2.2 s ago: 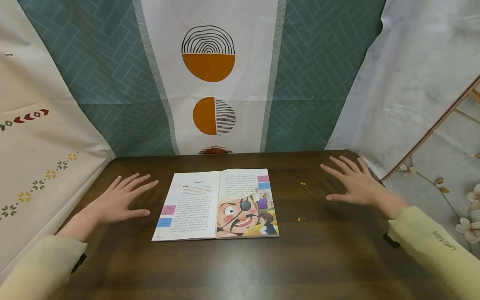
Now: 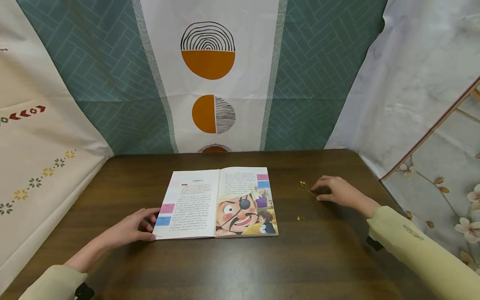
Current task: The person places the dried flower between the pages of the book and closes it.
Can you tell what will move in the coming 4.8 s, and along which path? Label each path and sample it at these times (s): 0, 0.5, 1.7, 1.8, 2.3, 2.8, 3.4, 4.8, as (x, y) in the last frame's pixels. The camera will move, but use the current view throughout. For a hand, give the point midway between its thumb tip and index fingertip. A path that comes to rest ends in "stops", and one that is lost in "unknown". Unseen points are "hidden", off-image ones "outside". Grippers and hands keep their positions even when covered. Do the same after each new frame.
branched dried yellow flower sprig: (307, 187) (305, 186) (301, 187) (301, 188) (302, 188) (300, 186) (297, 184) (292, 184)
right hand: (313, 195) (312, 193) (312, 189) (312, 188) (312, 189) (312, 189) (307, 185) (303, 185)

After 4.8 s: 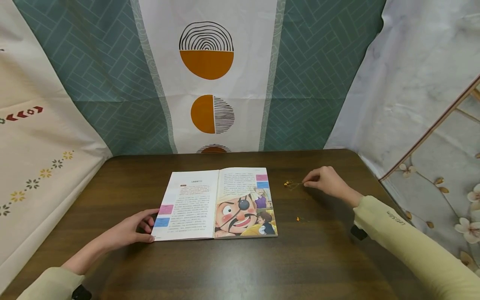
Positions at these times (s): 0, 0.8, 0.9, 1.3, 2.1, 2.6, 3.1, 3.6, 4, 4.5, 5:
branched dried yellow flower sprig: (292, 184) (272, 171) (267, 169) (254, 165) (231, 162) (212, 166) (199, 173) (189, 183) (188, 195) (184, 202) (182, 205)
right hand: (302, 185) (282, 171) (278, 170) (264, 167) (240, 162) (222, 165) (208, 171) (198, 181) (196, 192) (192, 197) (190, 199)

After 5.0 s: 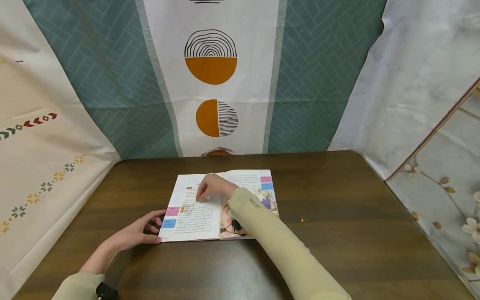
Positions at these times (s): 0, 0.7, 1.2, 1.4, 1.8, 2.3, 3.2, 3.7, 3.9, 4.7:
book page with pirate illustration: (253, 187) (253, 187) (253, 187) (253, 187) (253, 187) (253, 187) (253, 187) (253, 187) (253, 187) (249, 202)
right hand: (196, 200) (197, 200) (196, 200) (196, 200) (198, 199) (212, 194) (252, 221) (263, 227) (265, 228) (267, 223)

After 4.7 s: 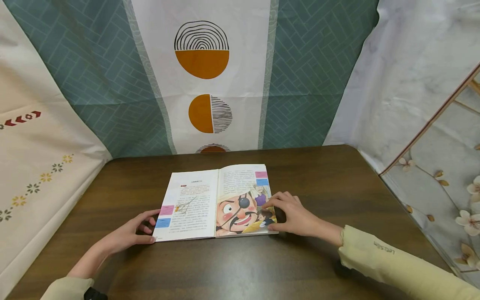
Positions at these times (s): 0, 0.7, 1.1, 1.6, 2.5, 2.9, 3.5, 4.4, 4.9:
book page with pirate illustration: (245, 199) (244, 198) (243, 195) (233, 192) (213, 195) (199, 201) (189, 201) (189, 206) (190, 207)
right hand: (263, 220) (265, 197) (262, 185) (246, 171) (209, 161) (183, 167) (166, 183) (166, 195) (167, 197)

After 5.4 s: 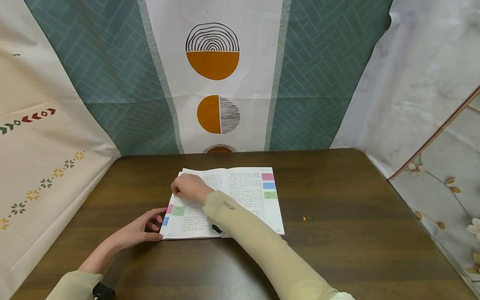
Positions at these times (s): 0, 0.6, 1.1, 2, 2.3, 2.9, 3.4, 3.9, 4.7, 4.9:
right hand: (174, 195) (174, 195) (174, 198) (228, 179) (251, 180) (289, 194) (317, 212) (324, 221) stops

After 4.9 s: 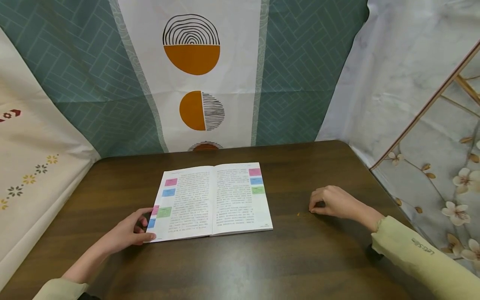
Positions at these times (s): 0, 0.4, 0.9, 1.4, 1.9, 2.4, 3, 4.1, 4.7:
small single-bloom dried yellow flower: (301, 214) (300, 215) (299, 217) (289, 202) (269, 186) (248, 179) (225, 177) (223, 188) (222, 188)
right hand: (309, 213) (309, 212) (306, 205) (296, 190) (277, 174) (253, 168) (232, 167) (225, 179) (225, 179)

